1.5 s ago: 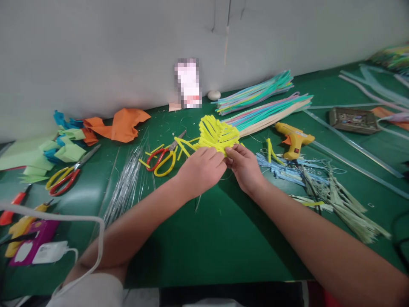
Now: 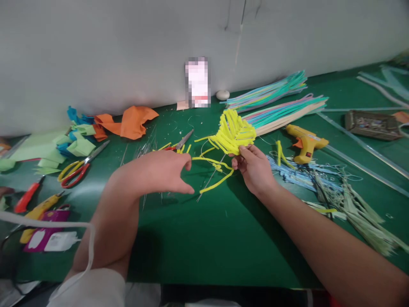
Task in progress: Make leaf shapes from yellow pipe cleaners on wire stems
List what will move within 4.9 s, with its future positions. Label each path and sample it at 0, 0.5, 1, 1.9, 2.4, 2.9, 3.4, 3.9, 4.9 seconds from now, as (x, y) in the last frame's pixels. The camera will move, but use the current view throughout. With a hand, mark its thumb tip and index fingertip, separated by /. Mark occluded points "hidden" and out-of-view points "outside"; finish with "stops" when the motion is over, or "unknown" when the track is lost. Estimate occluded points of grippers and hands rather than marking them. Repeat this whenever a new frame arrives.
yellow pipe cleaner leaf on wire stem: (233, 137) (233, 137) (233, 137) (225, 143) (218, 148) (218, 157) (221, 156) (220, 155) (223, 153)
left hand: (193, 191)/(189, 174) (205, 155)/(197, 162) (202, 140)/(199, 156) (186, 124)/(183, 145) (188, 121)/(188, 141) (198, 136)/(198, 151) (202, 141)/(205, 150) (213, 172)/(216, 172) (217, 171)/(218, 169)
right hand: (238, 145)/(241, 149) (238, 145)/(241, 151) (236, 146)/(239, 151) (232, 149)/(234, 153) (227, 156)/(233, 164) (216, 182)/(218, 170) (217, 177)/(219, 176) (220, 176)/(218, 174) (222, 170)/(221, 169)

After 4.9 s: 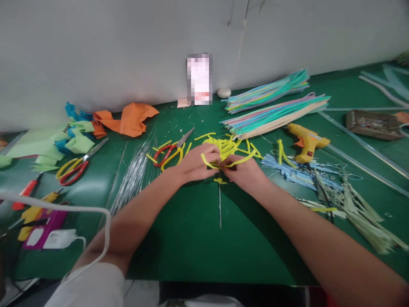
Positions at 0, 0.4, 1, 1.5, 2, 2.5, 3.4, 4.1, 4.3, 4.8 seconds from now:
yellow pipe cleaner leaf on wire stem: (224, 152) (224, 151) (223, 152) (223, 152) (222, 153) (222, 146) (225, 132) (220, 131) (216, 128) (226, 135)
left hand: (218, 169)/(219, 168) (217, 168)/(218, 168) (218, 168)/(213, 169) (217, 169)/(215, 168) (218, 166)/(214, 165) (211, 141)/(208, 137) (230, 151)/(226, 148) (225, 149)/(219, 145) (221, 146)/(216, 143) (226, 151)/(221, 149)
right hand: (223, 168)/(222, 168) (223, 168)/(221, 168) (229, 166)/(229, 167) (230, 166)/(229, 166) (232, 161)/(233, 162) (240, 146)/(239, 145) (256, 146)/(257, 147) (226, 156)/(228, 153) (245, 145)/(257, 133) (225, 160)/(231, 159)

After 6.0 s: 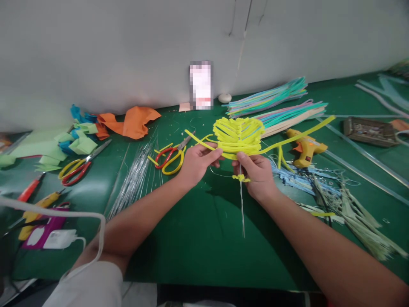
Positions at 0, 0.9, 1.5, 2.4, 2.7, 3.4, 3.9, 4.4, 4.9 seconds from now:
yellow pipe cleaner leaf on wire stem: (238, 140) (245, 138) (239, 139) (248, 139) stops
left hand: (224, 149)/(219, 149) (217, 146)/(214, 149) (215, 143)/(209, 154) (212, 139)/(204, 146) (217, 148)/(208, 149) (216, 140)/(212, 146) (214, 141)/(202, 146) (216, 142)/(211, 140) (219, 142)/(216, 142)
right hand: (237, 153)/(231, 167) (232, 155)/(230, 170) (230, 156)/(227, 171) (231, 157)/(226, 166) (232, 158)/(226, 168) (228, 161)/(225, 171) stops

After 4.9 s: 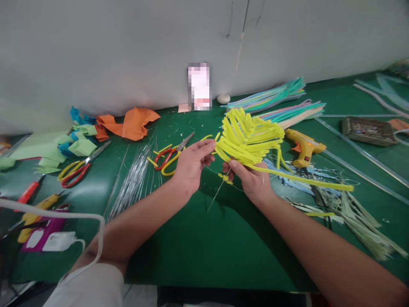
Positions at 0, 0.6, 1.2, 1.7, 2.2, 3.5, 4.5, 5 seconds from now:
yellow pipe cleaner leaf on wire stem: (248, 140) (247, 138) (232, 134) (226, 133) (228, 135) (226, 142) (224, 140) (220, 138)
left hand: (218, 143)/(215, 143) (219, 144)/(215, 148) (210, 138)/(207, 142) (208, 138)/(205, 141) (208, 140)/(205, 143) (228, 160)/(227, 158) (227, 159)/(227, 151) (226, 156)/(224, 148)
right hand: (228, 161)/(225, 173) (230, 160)/(226, 170) (232, 157)/(228, 160) (241, 147)/(241, 146) (245, 143)/(244, 152) (244, 146)/(244, 154) (243, 145)/(246, 152) (241, 148)/(242, 142)

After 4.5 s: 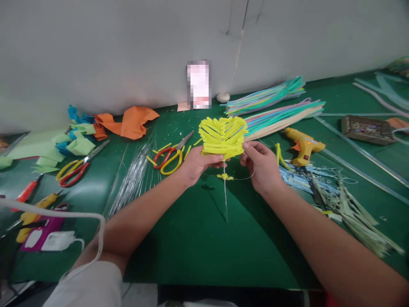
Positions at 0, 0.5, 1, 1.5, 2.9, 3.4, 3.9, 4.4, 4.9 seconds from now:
yellow pipe cleaner leaf on wire stem: (223, 139) (219, 137) (221, 137) (221, 139) (219, 141) (219, 142) (218, 140) (220, 140) (236, 146)
left hand: (226, 158)/(227, 150) (226, 155)/(224, 147) (227, 157)/(226, 150) (227, 157)/(225, 152) (225, 156)/(224, 146) (224, 156)/(225, 148) (222, 152)/(220, 143) (219, 150)/(221, 146) (225, 154)/(233, 164)
right hand: (242, 144)/(245, 150) (240, 146)/(241, 141) (239, 147)/(238, 152) (239, 147)/(240, 149) (237, 148)/(237, 150) (234, 148)/(232, 152) (247, 141)/(232, 151) (233, 153)/(232, 149) (232, 156)/(223, 164)

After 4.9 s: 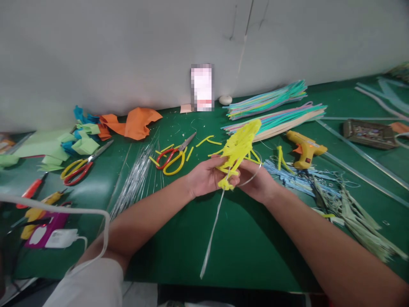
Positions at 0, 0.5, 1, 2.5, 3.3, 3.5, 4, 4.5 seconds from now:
yellow pipe cleaner leaf on wire stem: (239, 148) (226, 147) (219, 166) (222, 170) stops
scissors with red and yellow handles: (175, 155) (175, 155) (175, 155) (175, 153) (174, 150) (174, 150) (172, 177) (177, 193)
left hand: (227, 156)/(236, 166) (222, 171)/(218, 177) (209, 150)/(211, 149) (178, 158)/(179, 154) (168, 158)/(168, 149) (166, 162)/(167, 151) (165, 186)/(165, 171) (169, 203)/(173, 187)
right hand: (235, 158)/(226, 165) (232, 158)/(232, 155) (230, 164)/(235, 163) (222, 177)/(220, 179) (221, 177)/(221, 178) (221, 177)/(221, 178) (221, 176)/(221, 179) (221, 173)/(222, 177)

